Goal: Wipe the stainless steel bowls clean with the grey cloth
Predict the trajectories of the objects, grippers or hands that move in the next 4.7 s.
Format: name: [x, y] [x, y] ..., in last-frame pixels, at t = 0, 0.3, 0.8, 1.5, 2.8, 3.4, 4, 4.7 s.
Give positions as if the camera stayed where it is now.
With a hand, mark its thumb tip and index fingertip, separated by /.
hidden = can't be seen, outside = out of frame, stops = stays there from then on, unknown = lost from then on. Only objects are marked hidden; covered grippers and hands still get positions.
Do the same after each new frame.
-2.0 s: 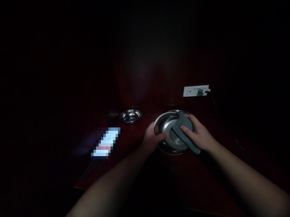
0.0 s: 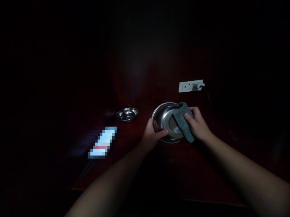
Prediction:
left hand: [169, 132]/[161, 116] [170, 132]/[161, 117] [169, 132]/[162, 117] [169, 132]/[162, 116] [168, 132]/[161, 117] [163, 127]/[158, 117] stops
right hand: [184, 114]/[185, 112] [184, 114]/[185, 111] [183, 115]/[185, 111] [183, 115]/[185, 110] [181, 116]/[184, 112] [179, 118]/[180, 114] [178, 117]/[179, 111] [179, 117]/[180, 111]

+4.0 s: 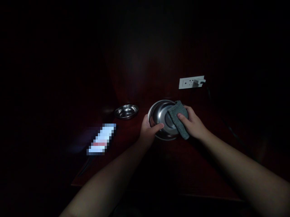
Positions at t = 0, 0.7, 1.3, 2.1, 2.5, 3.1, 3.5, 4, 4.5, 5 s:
stainless steel bowl: [165, 120] [165, 119] [167, 120] [168, 121] [168, 117] [167, 118] [167, 119] [169, 124] [170, 125] [170, 127]
left hand: [163, 124]/[157, 114] [164, 124]/[156, 114] [166, 127]/[158, 114] [166, 127]/[160, 112] [164, 124]/[161, 115] [167, 129]/[160, 114] [167, 130]/[161, 113] [167, 132]/[162, 115] [168, 132]/[163, 116] [167, 132]/[162, 118]
right hand: [178, 114]/[179, 108] [178, 114]/[179, 108] [179, 112]/[184, 108] [180, 113]/[183, 110] [184, 109]/[189, 105] [179, 112]/[183, 110] [179, 114]/[183, 109] [177, 118]/[181, 110] [177, 118]/[180, 110] [176, 122]/[177, 112]

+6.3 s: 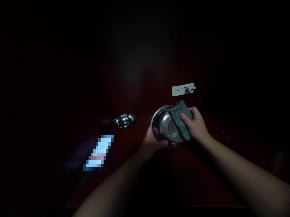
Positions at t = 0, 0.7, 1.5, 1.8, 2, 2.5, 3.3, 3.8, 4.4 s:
stainless steel bowl: [168, 126] [163, 127] [164, 127] [164, 126] [164, 127] [165, 127] [166, 129] [165, 129] [166, 132]
grey cloth: [181, 119] [175, 123] [176, 123] [175, 123] [176, 124] [175, 124] [176, 126] stops
left hand: [169, 144]/[162, 122] [161, 132]/[153, 122] [162, 134]/[154, 123] [161, 133]/[154, 123] [160, 133]/[154, 123] [158, 133]/[154, 125] [161, 135]/[158, 122] [161, 133]/[158, 121] [159, 133]/[157, 122]
right hand: [180, 114]/[185, 114] [175, 119]/[176, 116] [175, 119]/[177, 115] [176, 118]/[177, 115] [174, 120]/[177, 115] [173, 121]/[178, 114] [175, 119]/[178, 116] [174, 120]/[178, 119] [172, 123]/[175, 119]

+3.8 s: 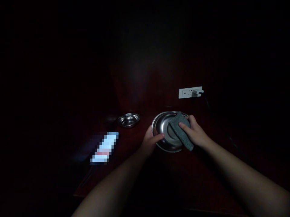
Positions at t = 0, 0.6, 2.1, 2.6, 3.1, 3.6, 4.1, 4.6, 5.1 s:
left hand: [165, 135]/[163, 123] [164, 135]/[162, 123] [168, 137]/[164, 126] [167, 136]/[164, 126] [166, 136]/[163, 125] [165, 131]/[168, 129] [164, 132]/[164, 125] stops
right hand: [179, 123]/[183, 122] [178, 126]/[181, 122] [178, 127]/[175, 116] [178, 126]/[178, 118] [179, 126]/[180, 119] [184, 119]/[188, 115] [178, 125]/[178, 116] [177, 128]/[174, 116] [181, 121]/[182, 111]

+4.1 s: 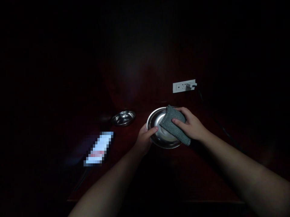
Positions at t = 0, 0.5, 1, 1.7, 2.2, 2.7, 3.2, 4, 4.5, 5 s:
right hand: [173, 120]/[172, 111] [172, 123]/[168, 111] [175, 115]/[176, 106] [175, 116]/[175, 107] [169, 124]/[172, 107] [169, 123]/[172, 108] [172, 119]/[172, 108] [175, 115]/[173, 113] [169, 127]/[173, 109] [169, 126]/[174, 109]

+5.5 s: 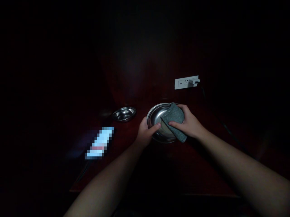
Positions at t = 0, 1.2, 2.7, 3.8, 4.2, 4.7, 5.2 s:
stainless steel bowl: [164, 123] [165, 124] [166, 116] [166, 120] stops
grey cloth: [174, 120] [175, 121] [179, 115] [178, 118] stops
left hand: [160, 124]/[156, 117] [161, 125]/[157, 115] [166, 132]/[159, 114] stops
right hand: [168, 123]/[175, 107] [173, 116]/[172, 106] [179, 108]/[179, 101] [175, 114]/[176, 102] stops

